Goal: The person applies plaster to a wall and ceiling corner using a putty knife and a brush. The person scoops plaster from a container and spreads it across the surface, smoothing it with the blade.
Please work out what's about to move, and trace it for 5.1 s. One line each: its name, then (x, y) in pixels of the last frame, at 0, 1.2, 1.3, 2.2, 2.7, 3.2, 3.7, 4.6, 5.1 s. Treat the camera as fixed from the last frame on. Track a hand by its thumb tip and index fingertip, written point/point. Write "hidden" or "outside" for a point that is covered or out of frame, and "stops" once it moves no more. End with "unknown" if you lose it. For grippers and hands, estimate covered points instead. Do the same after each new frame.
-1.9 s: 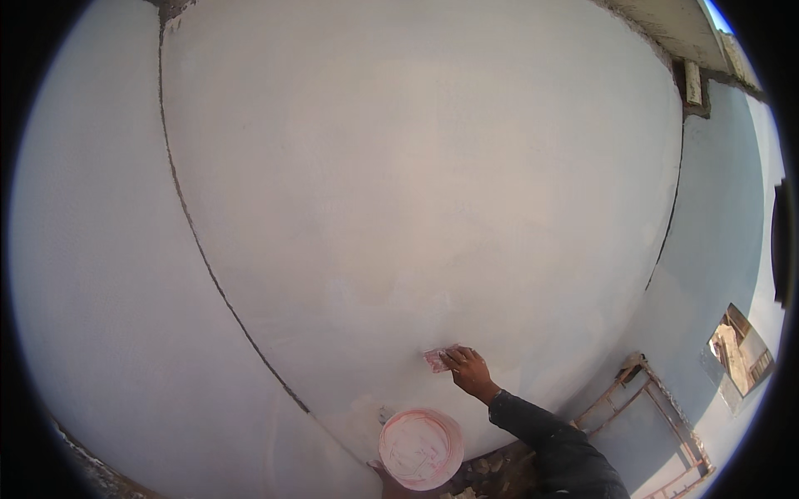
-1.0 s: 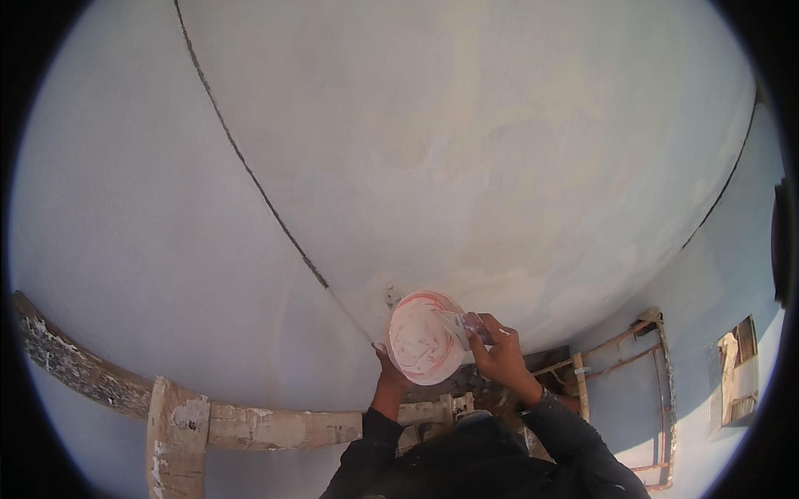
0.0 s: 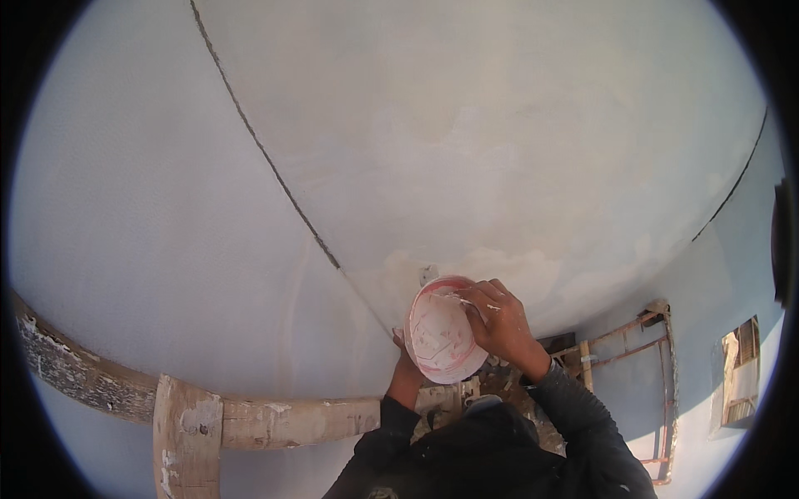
pink plaster bowl: (446, 331) (437, 326) (436, 327) (445, 319) (410, 309) (420, 316) (430, 319) (433, 324) (430, 336)
flat plaster scraper with reddish grip: (457, 301) (452, 312) (451, 313) (489, 288) (467, 175) (453, 244) (475, 311) (447, 315) (437, 322)
narrow putty knife with dark handle: (428, 274) (422, 269) (422, 269) hidden hidden (380, 287) (392, 282) (396, 279) (414, 275)
left hand: (391, 320)/(432, 296) (382, 329)/(425, 291) (382, 329)/(425, 291) (393, 305)/(434, 287) (368, 316)/(395, 290) (367, 326)/(399, 295) (374, 328)/(415, 294) (388, 346)/(420, 293) (383, 345)/(413, 300)
right hand: (474, 304)/(466, 290) (454, 320)/(453, 302) (454, 321)/(451, 304) (498, 292)/(488, 284) (462, 192)/(456, 173) (457, 256)/(453, 239) (492, 310)/(488, 298) (455, 314)/(459, 298) (443, 328)/(443, 300)

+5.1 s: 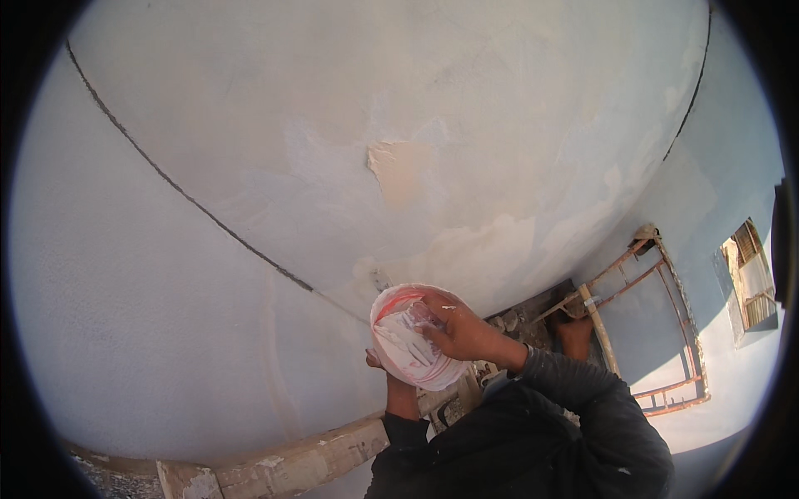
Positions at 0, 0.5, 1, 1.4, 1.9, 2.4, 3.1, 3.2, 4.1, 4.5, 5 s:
pink plaster bowl: (416, 337) (417, 343) (410, 320) (409, 326) (425, 297) (412, 315) (411, 324) (413, 325) (426, 326) (432, 343) (422, 323)
flat plaster scraper with reddish grip: (415, 324) (424, 325) (431, 303) (426, 307) (455, 286) (437, 308) (407, 311) (404, 314) (421, 279) (400, 299) (435, 283)
narrow putty knife with dark handle: (381, 281) (403, 275) (364, 288) (361, 285) (353, 313) (353, 303) (352, 300) (354, 299) (373, 288) stops
left hand: (370, 361)/(388, 305) (359, 359)/(382, 307) (348, 346)/(378, 295) (356, 337)/(385, 298) (372, 331)/(390, 298) (369, 359)/(389, 299) (378, 363)/(387, 301) unknown
right hand: (422, 329)/(414, 300) (440, 321)/(430, 302) (441, 298)/(448, 295) (434, 301)/(442, 292) (462, 278)/(465, 283) (446, 301)/(454, 298) (417, 310)/(410, 289) (414, 317)/(410, 289) (437, 279)/(439, 263) (413, 295)/(402, 280) (444, 282)/(453, 269)

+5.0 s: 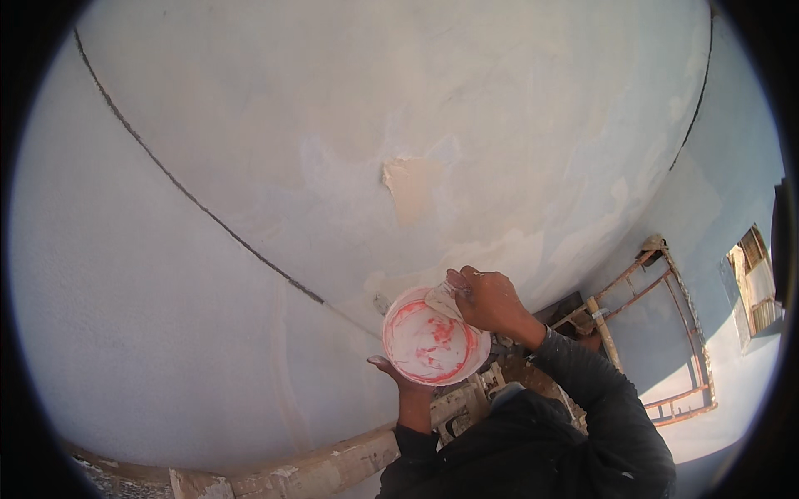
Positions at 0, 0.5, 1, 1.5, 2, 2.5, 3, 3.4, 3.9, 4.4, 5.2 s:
pink plaster bowl: (433, 337) (438, 341) (440, 362) (429, 348) hidden hidden hidden hidden (430, 343) (432, 357) (428, 345)
flat plaster scraper with reddish grip: (447, 297) (432, 302) (416, 312) (430, 307) (442, 326) (435, 337) (421, 373) (444, 332) (433, 313) (424, 338) (448, 311)
left hand: (362, 357)/(400, 311) (370, 358)/(404, 316) (376, 349)/(411, 308) (361, 362)/(401, 308) unknown
right hand: (456, 296)/(464, 284) (446, 298)/(453, 285) (425, 314)/(418, 300) (443, 305)/(446, 288) (446, 325)/(450, 317) (442, 334)/(440, 323) (439, 372)/(428, 345) (448, 327)/(443, 311) (442, 303)/(443, 286) (431, 342)/(427, 317) (462, 305)/(454, 296)

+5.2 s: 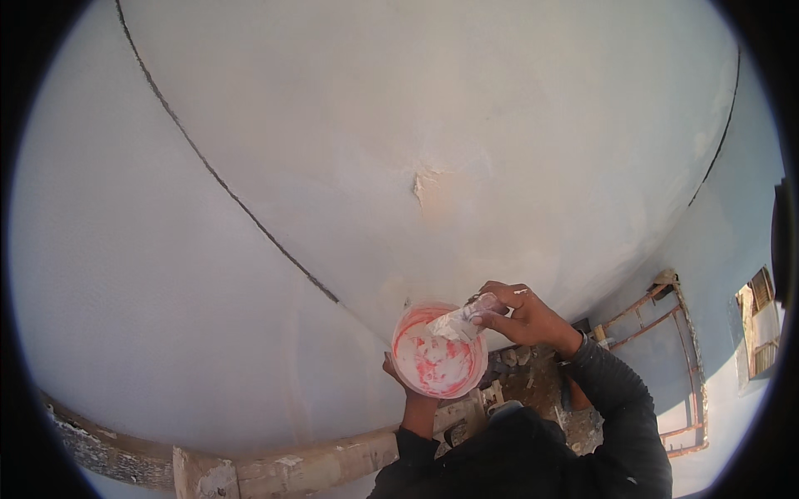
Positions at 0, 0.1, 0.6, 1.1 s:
pink plaster bowl: (438, 352) (440, 346) (410, 359) (406, 362)
flat plaster scraper with reddish grip: (463, 321) (474, 273) (475, 214) (443, 280)
narrow putty knife with dark handle: (407, 303) (399, 313) (352, 357) (348, 358)
left hand: (382, 349)/(414, 318) (384, 349)/(414, 320) (371, 383)/(385, 345) (363, 387)/(377, 349)
right hand: (477, 316)/(470, 307) (480, 278)/(478, 270) (459, 233)/(464, 219) (442, 292)/(440, 281)

